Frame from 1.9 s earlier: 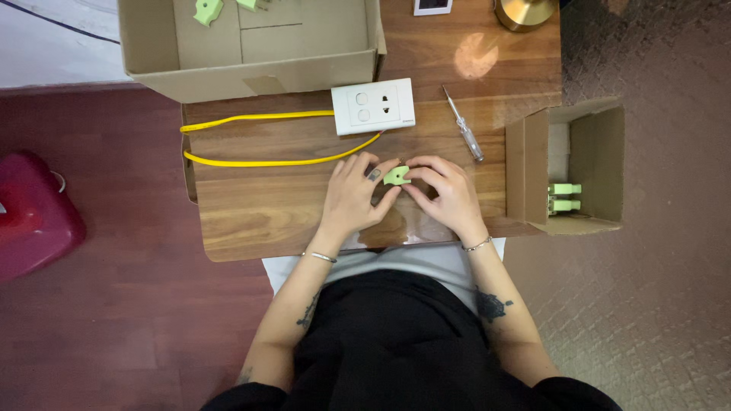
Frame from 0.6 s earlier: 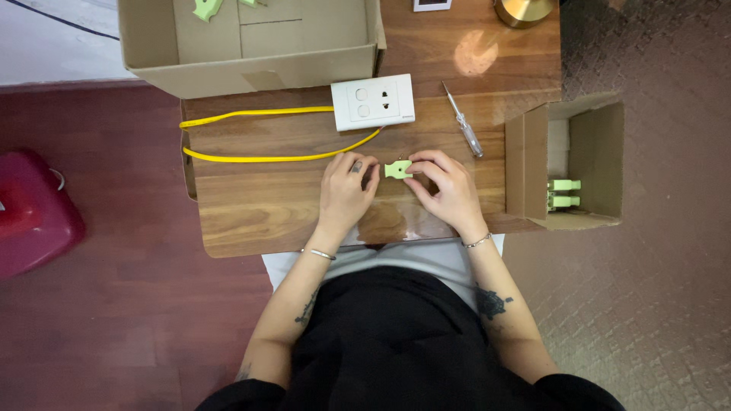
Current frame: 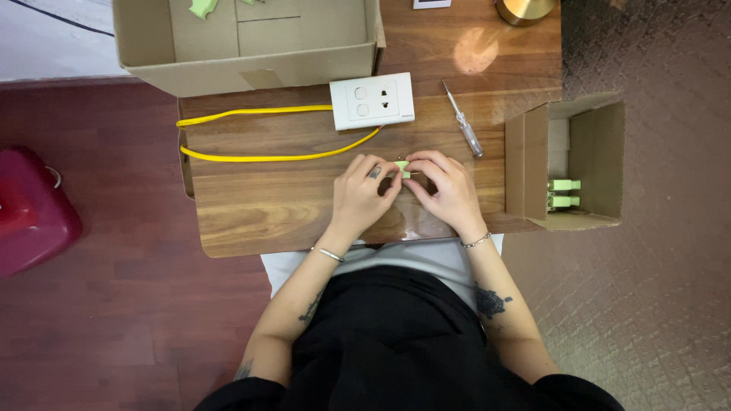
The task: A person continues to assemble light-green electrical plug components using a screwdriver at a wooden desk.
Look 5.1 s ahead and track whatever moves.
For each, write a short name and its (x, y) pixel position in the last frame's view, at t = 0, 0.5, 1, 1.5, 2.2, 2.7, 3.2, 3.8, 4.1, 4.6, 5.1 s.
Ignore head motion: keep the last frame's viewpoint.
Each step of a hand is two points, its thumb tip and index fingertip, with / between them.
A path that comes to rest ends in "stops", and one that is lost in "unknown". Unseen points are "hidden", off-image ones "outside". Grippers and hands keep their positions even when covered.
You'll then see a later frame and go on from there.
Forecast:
left hand: (396, 175)/(394, 174) (398, 179)/(394, 172) (395, 182)/(395, 175) (393, 183)/(394, 176) (388, 177)/(388, 168) (392, 185)/(397, 173) (396, 177)/(396, 166) (394, 183)/(393, 176) (389, 187)/(389, 186) (374, 174)/(383, 166) (371, 168)/(372, 163)

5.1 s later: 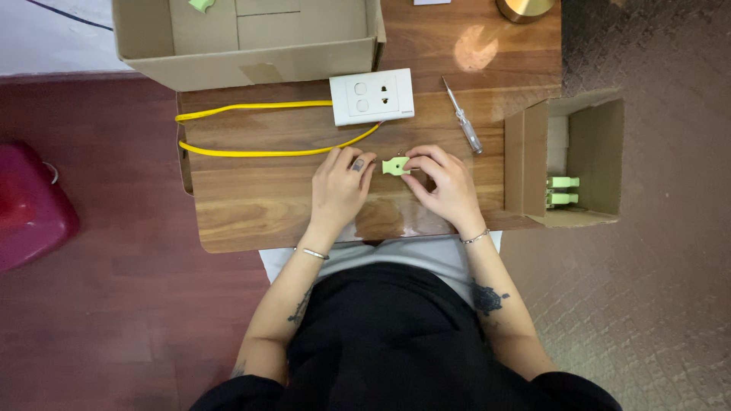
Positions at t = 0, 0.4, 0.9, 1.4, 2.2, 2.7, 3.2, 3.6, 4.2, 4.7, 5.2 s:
light-green plug: (395, 166) (395, 166) (401, 166) (403, 167) (400, 166) (399, 169) (394, 155) (389, 146) stops
left hand: (371, 164)/(372, 159) (372, 163)/(372, 162) (390, 172)/(390, 168) (395, 174)/(396, 169) (393, 181)/(394, 173) (388, 179)/(394, 171) (392, 169)/(391, 150) (389, 157)/(387, 146) stops
right hand: (407, 177)/(405, 169) (407, 176)/(405, 170) (407, 177)/(406, 167) (407, 177)/(405, 165) (406, 177)/(405, 165) (408, 180)/(407, 160) (413, 167)/(416, 148) (414, 164)/(410, 157) (401, 152)/(402, 155) (402, 149)/(397, 152) (392, 149)/(390, 150)

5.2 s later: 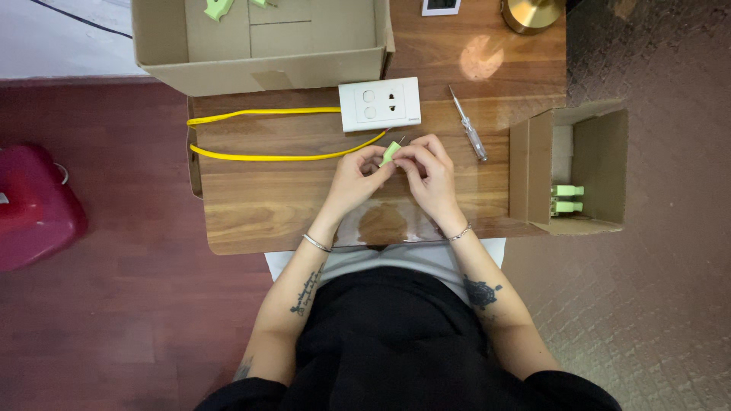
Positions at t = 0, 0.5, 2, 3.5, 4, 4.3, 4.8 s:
clear-handled screwdriver: (467, 124) (467, 124) (454, 162) (428, 172) stops
right hand: (398, 156)/(396, 157) (410, 152)/(409, 149) (461, 168)/(463, 162) (433, 179)/(436, 164) (439, 181)/(441, 168) (437, 177)/(436, 170) (433, 183)/(435, 172)

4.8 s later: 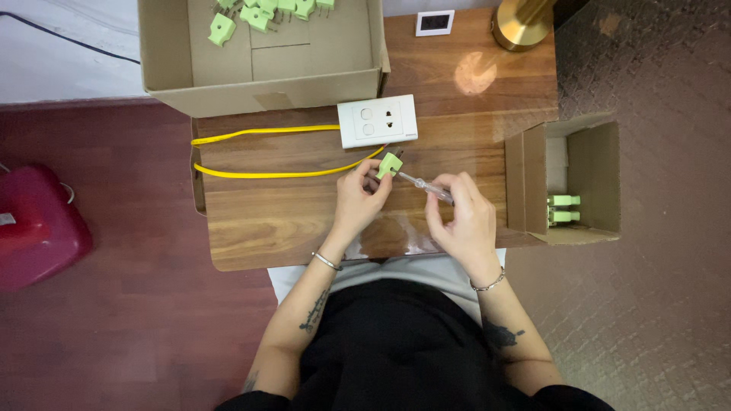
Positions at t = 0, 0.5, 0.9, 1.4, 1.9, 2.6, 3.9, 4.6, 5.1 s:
right hand: (432, 196)/(433, 185) (426, 191)/(433, 168) (439, 191)/(437, 172) (434, 195)/(433, 187) (425, 189)/(439, 193) (431, 190)/(439, 190) (433, 198)/(431, 190) (430, 194)/(437, 193) (433, 197)/(436, 186)

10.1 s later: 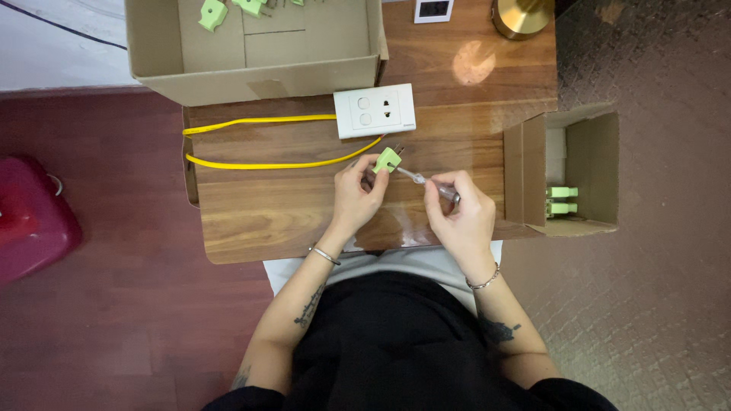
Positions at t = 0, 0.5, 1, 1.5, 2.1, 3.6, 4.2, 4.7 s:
clear-handled screwdriver: (425, 182) (418, 180) (417, 177) (431, 177) (451, 130) (453, 135) (453, 135) hidden
left hand: (384, 171)/(385, 161) (380, 170)/(382, 160) (378, 169)/(381, 159) (380, 166)/(379, 156) (380, 169)/(376, 156) (569, 175)/(585, 178) (553, 197)/(558, 192) (505, 91)/(530, 80)
right hand: (429, 186)/(433, 183) (423, 183)/(429, 185) (422, 177)/(431, 187) (436, 175)/(436, 178) (453, 142)/(463, 141) (472, 139)/(476, 136) (473, 140)/(475, 137) (475, 146)/(474, 131)

